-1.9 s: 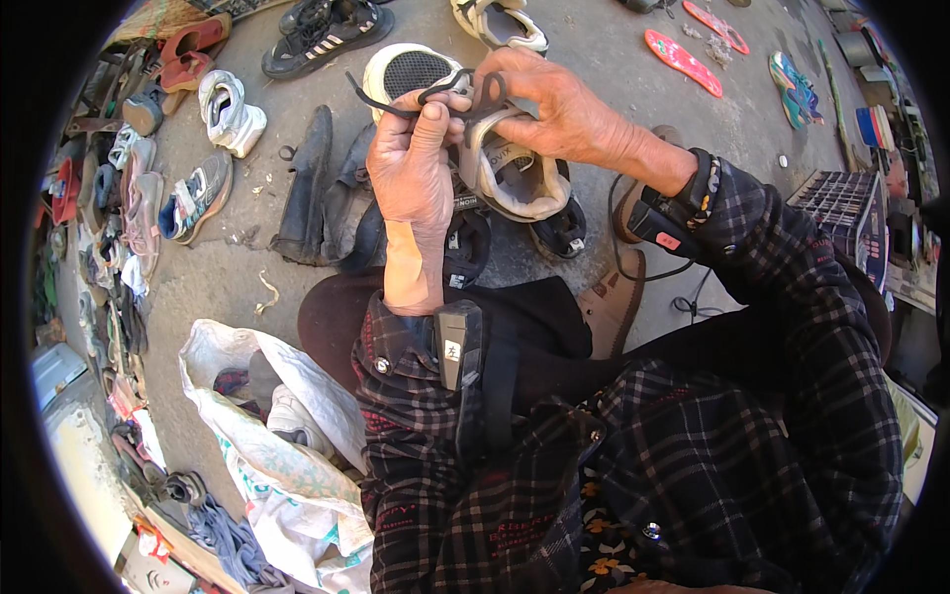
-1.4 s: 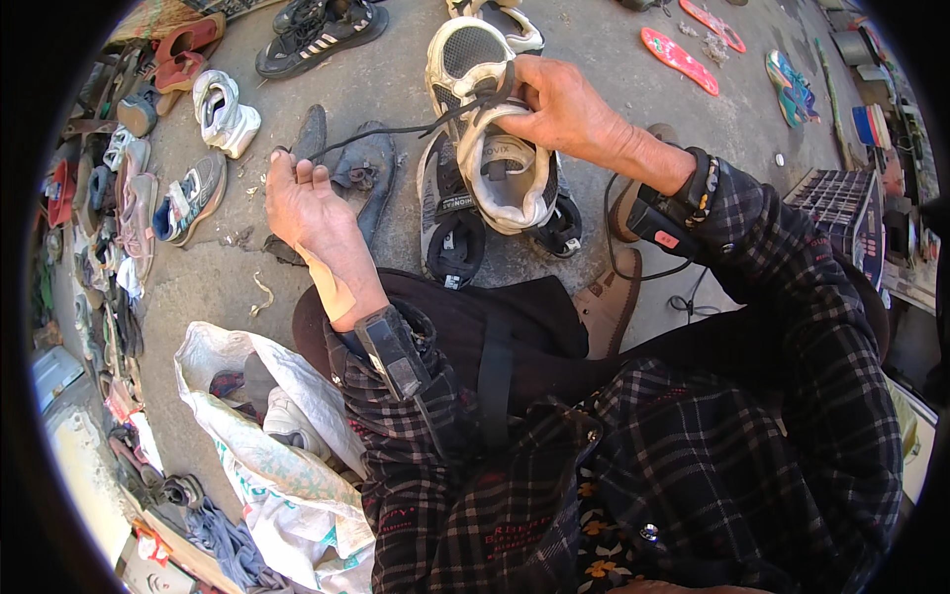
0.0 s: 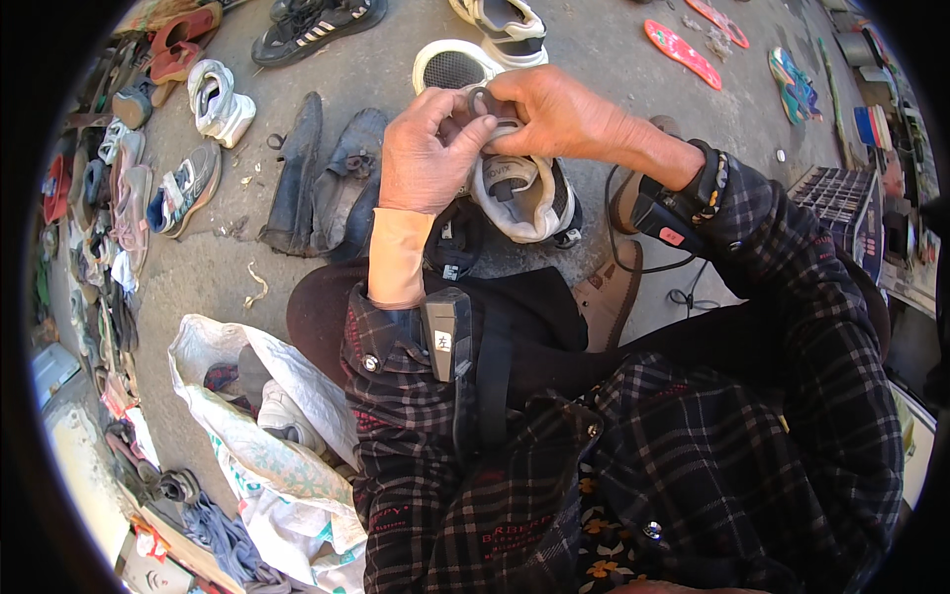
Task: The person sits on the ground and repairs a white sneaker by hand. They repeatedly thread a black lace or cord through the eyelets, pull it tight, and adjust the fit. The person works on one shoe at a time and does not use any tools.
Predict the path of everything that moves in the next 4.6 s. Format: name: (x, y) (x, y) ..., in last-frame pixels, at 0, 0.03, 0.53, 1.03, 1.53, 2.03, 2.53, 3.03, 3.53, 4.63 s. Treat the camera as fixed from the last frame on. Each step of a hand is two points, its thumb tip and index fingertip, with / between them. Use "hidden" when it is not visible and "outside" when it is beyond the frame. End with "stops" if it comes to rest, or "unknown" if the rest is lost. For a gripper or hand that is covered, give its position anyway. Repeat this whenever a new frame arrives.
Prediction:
white and black sneaker with black laces: (493, 140) (492, 138) (477, 96) (477, 73) (482, 86) (483, 103) (507, 119) (512, 123) (521, 143) (524, 155)
left hand: (491, 123)/(474, 107) (485, 119)/(470, 107) (416, 95)/(417, 83) (464, 112)/(454, 103) (476, 116)/(461, 101) (479, 118)/(468, 97) (470, 125)/(469, 110) (479, 137)/(467, 132) (481, 159)/(471, 157) (467, 179)/(460, 178)
right hand: (496, 146)/(501, 117) (495, 143)/(501, 114) (489, 110)/(502, 84) (494, 96)/(506, 68) (498, 103)/(512, 79) (504, 121)/(507, 91) (513, 109)/(474, 99) (513, 125)/(509, 122) (517, 142)/(512, 139) (515, 172)/(510, 169)

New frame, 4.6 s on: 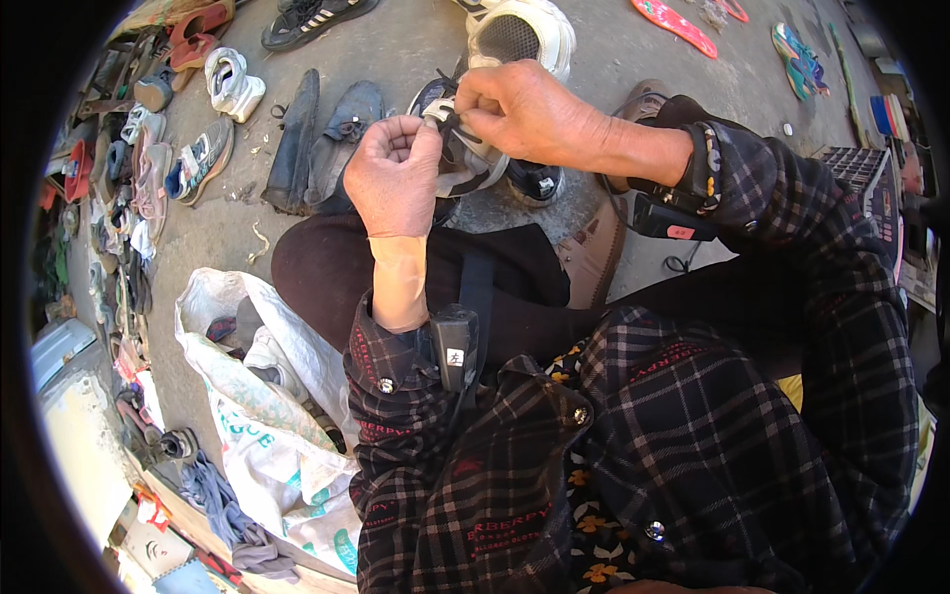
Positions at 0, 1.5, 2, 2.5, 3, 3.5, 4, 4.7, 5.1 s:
white and black sneaker with black laces: (487, 104) (488, 98) (491, 97) (483, 89) (476, 88) (470, 95) (479, 123) (478, 125) (474, 130)
left hand: (434, 128)/(430, 129) (456, 111)/(451, 110) (462, 104)/(458, 101) (471, 103)/(455, 83) (456, 105)/(443, 89) (464, 106)/(445, 95) (468, 104)/(446, 99) (471, 113)/(438, 93) (484, 113)/(438, 96)
right hand: (476, 117)/(473, 116) (471, 98)/(471, 100) (477, 94)/(480, 99) (474, 80)/(476, 89) (462, 72)/(481, 97) (449, 70)/(466, 88) (428, 36)/(462, 61) (472, 86)/(482, 72) (477, 103)/(471, 93)

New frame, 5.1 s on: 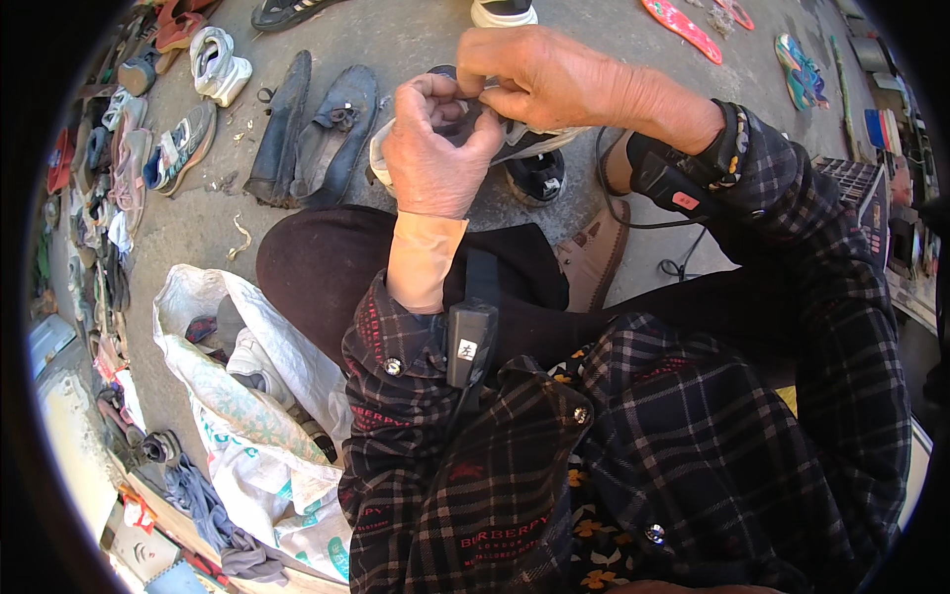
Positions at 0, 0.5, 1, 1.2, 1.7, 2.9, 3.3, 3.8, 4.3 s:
left hand: (499, 109)/(450, 87) (502, 111)/(449, 83) (496, 114)/(454, 79) (498, 117)/(469, 91) (481, 115)/(463, 108) (456, 110)/(455, 96) (459, 112)/(452, 98) (462, 111)/(457, 98) (470, 113)/(462, 113)
right hand: (492, 98)/(487, 86) (500, 102)/(487, 95) (508, 103)/(505, 96) (501, 98)/(483, 93) (477, 65)/(468, 63) (484, 116)/(496, 103) (481, 113)/(481, 100) (485, 96)/(464, 88) (480, 104)/(466, 95)

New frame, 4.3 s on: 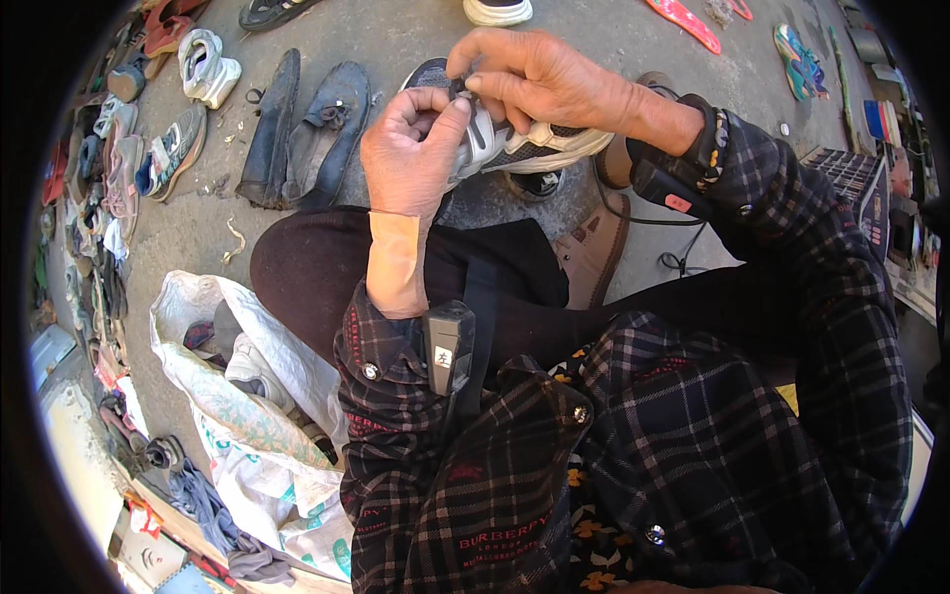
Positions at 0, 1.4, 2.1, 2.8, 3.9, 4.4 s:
white and black sneaker with black laces: (487, 131) (481, 134) (475, 136) (461, 169) stops
left hand: (462, 105)/(454, 105) (451, 127)/(427, 104) (493, 144)/(444, 104) (443, 159)/(435, 134) (444, 172)/(432, 166) (440, 199)/(431, 192)
right hand: (471, 96)/(457, 87) (485, 127)/(484, 110) (475, 126)/(464, 100) (456, 167)/(470, 166) (480, 143)/(490, 154) (480, 155)/(496, 163)

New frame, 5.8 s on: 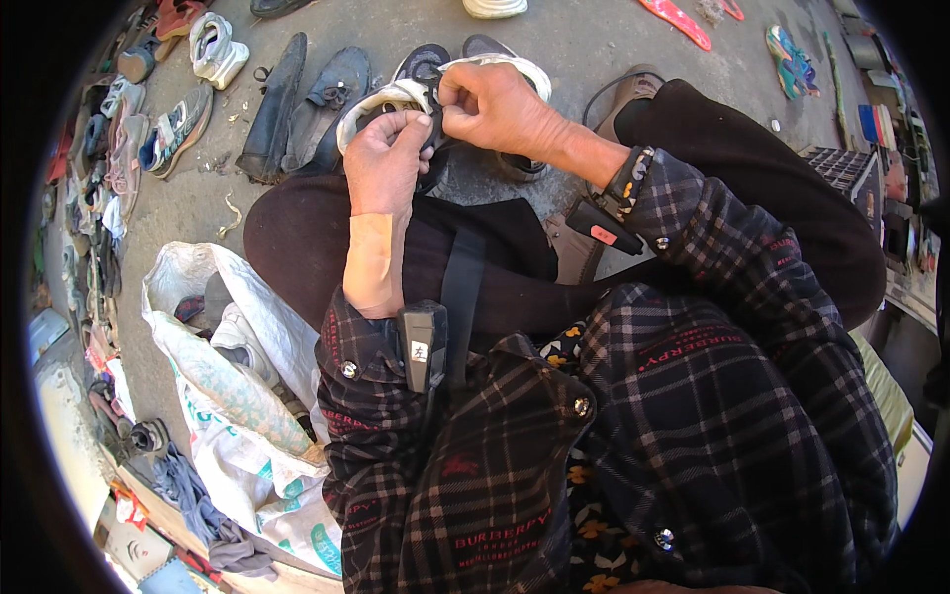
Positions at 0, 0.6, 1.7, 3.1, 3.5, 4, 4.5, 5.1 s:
left hand: (426, 113)/(426, 115) (431, 102)/(426, 109) (424, 104)/(419, 107) (423, 100)/(421, 94) stops
right hand: (449, 113)/(452, 104) (446, 102)/(444, 93) (444, 101)/(439, 92) (452, 95)/(447, 86) (445, 96)/(444, 89) (440, 93)/(437, 87) (444, 93)/(441, 91) (436, 90)/(438, 91)

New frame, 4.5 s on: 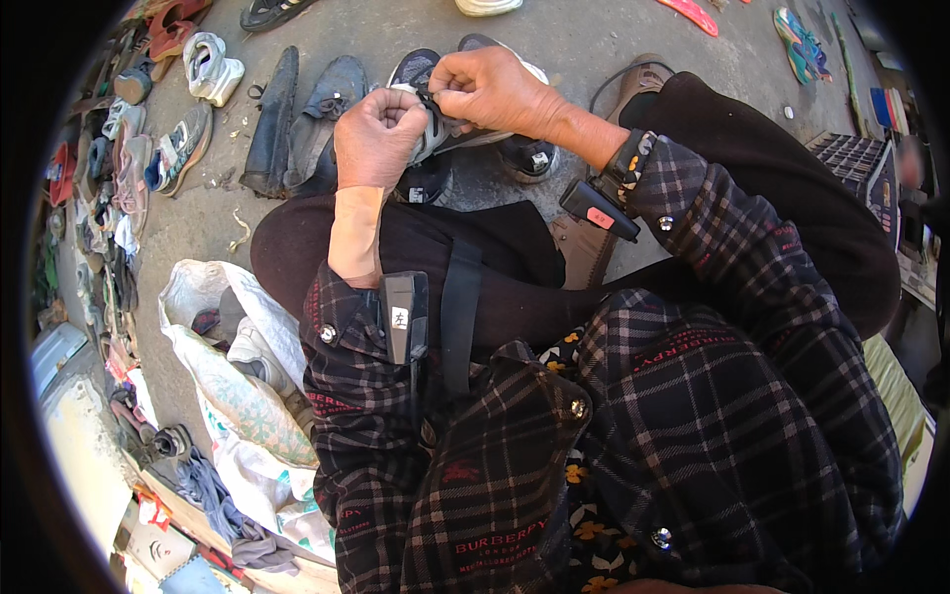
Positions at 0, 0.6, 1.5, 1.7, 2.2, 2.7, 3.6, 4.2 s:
right hand: (442, 103)/(439, 100) (433, 100)/(436, 100) (443, 118)/(444, 108) (447, 122)/(449, 112) (452, 115)/(454, 110) stops

